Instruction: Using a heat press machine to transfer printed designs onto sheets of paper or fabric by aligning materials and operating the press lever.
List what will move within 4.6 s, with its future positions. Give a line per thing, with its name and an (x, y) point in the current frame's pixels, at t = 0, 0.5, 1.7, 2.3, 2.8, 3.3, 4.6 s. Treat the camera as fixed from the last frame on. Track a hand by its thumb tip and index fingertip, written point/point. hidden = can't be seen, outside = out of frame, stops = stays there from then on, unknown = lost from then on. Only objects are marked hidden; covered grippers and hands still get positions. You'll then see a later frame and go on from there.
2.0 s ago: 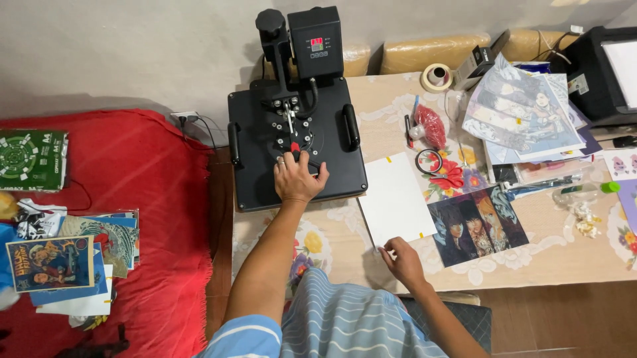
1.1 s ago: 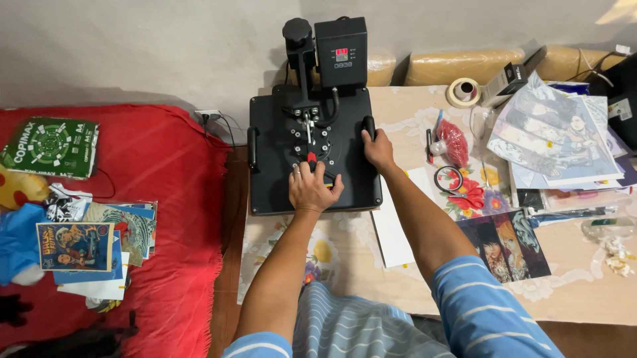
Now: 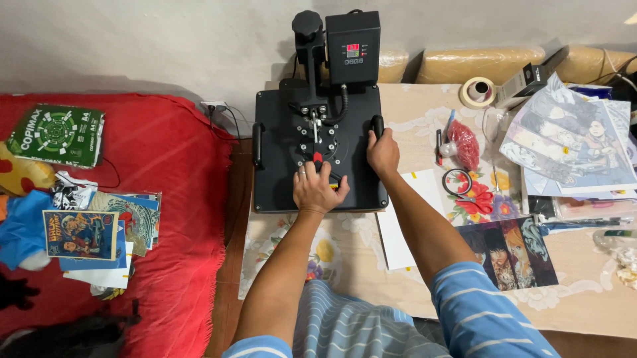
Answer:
left hand: (345, 178)/(326, 167) (346, 178)/(326, 166) (346, 179)/(327, 167) (345, 178)/(327, 166) (346, 178)/(327, 167) (346, 177)/(326, 166) (347, 174)/(331, 190)

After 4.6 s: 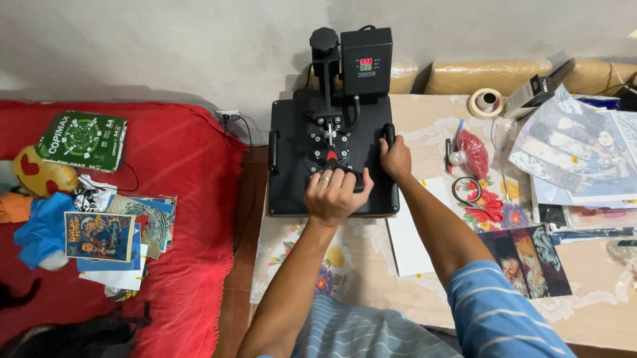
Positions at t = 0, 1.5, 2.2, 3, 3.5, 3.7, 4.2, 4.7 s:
black swing-away heat press with red-handled lever: (333, 151) (332, 152) (366, 147) (380, 132) (379, 130) (379, 131) (379, 133) (397, 109)
left hand: (363, 174)/(347, 189) (266, 130)/(258, 137) (320, 167)/(319, 178) (348, 168)/(342, 180) (347, 172)/(338, 187) (348, 173)/(339, 187) (348, 177)/(342, 186) (399, 151)/(391, 159)
right hand: (382, 137)/(391, 143) (408, 210)/(408, 209) (395, 217)/(393, 217) (389, 32)/(395, 36) (372, 23)/(367, 27) (371, 22)/(366, 22) (443, 88)/(448, 78) (392, 223)/(398, 221)

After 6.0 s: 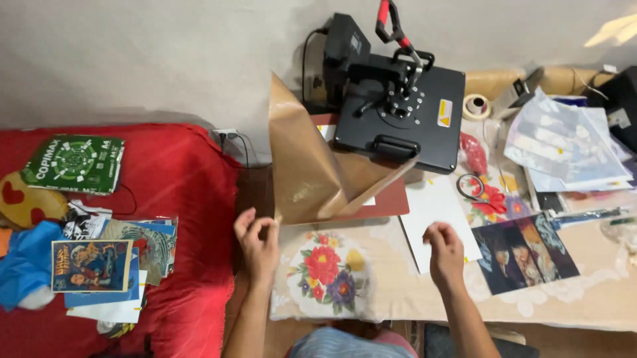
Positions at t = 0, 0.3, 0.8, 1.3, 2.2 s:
brown Teflon protective sheet: (317, 169) (288, 226) (326, 313) outside (360, 349)
left hand: (270, 213)/(268, 214) (272, 288)/(274, 288) (305, 349)/(309, 354) outside outside
right hand: (428, 216)/(425, 219) (383, 265)/(382, 268) (372, 311)/(362, 312) (371, 306)/(365, 292) outside/(349, 337)

